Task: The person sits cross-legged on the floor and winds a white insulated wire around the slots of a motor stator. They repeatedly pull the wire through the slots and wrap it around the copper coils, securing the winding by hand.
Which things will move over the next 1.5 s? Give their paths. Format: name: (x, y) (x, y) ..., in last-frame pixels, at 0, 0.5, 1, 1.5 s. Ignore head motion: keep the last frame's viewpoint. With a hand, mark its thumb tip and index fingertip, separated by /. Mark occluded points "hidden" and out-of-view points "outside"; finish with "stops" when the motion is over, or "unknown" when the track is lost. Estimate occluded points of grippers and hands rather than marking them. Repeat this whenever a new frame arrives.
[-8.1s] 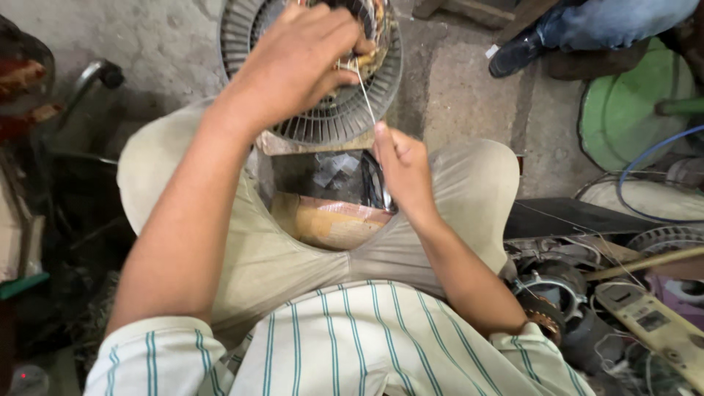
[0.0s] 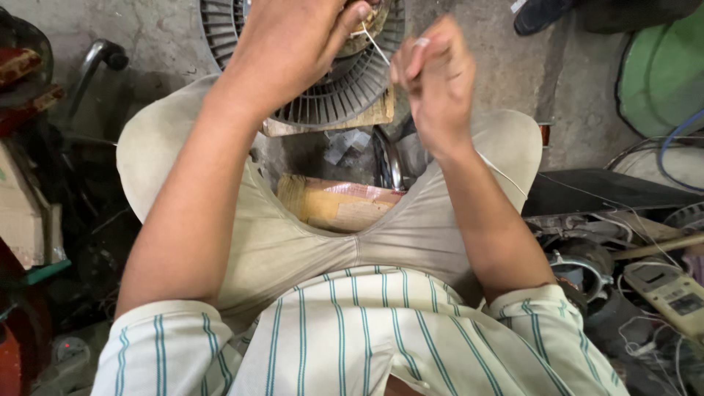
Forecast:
white insulated wire: (378, 48) (396, 40) outside hidden
right hand: (443, 42)/(418, 68) outside/(451, 8) outside outside

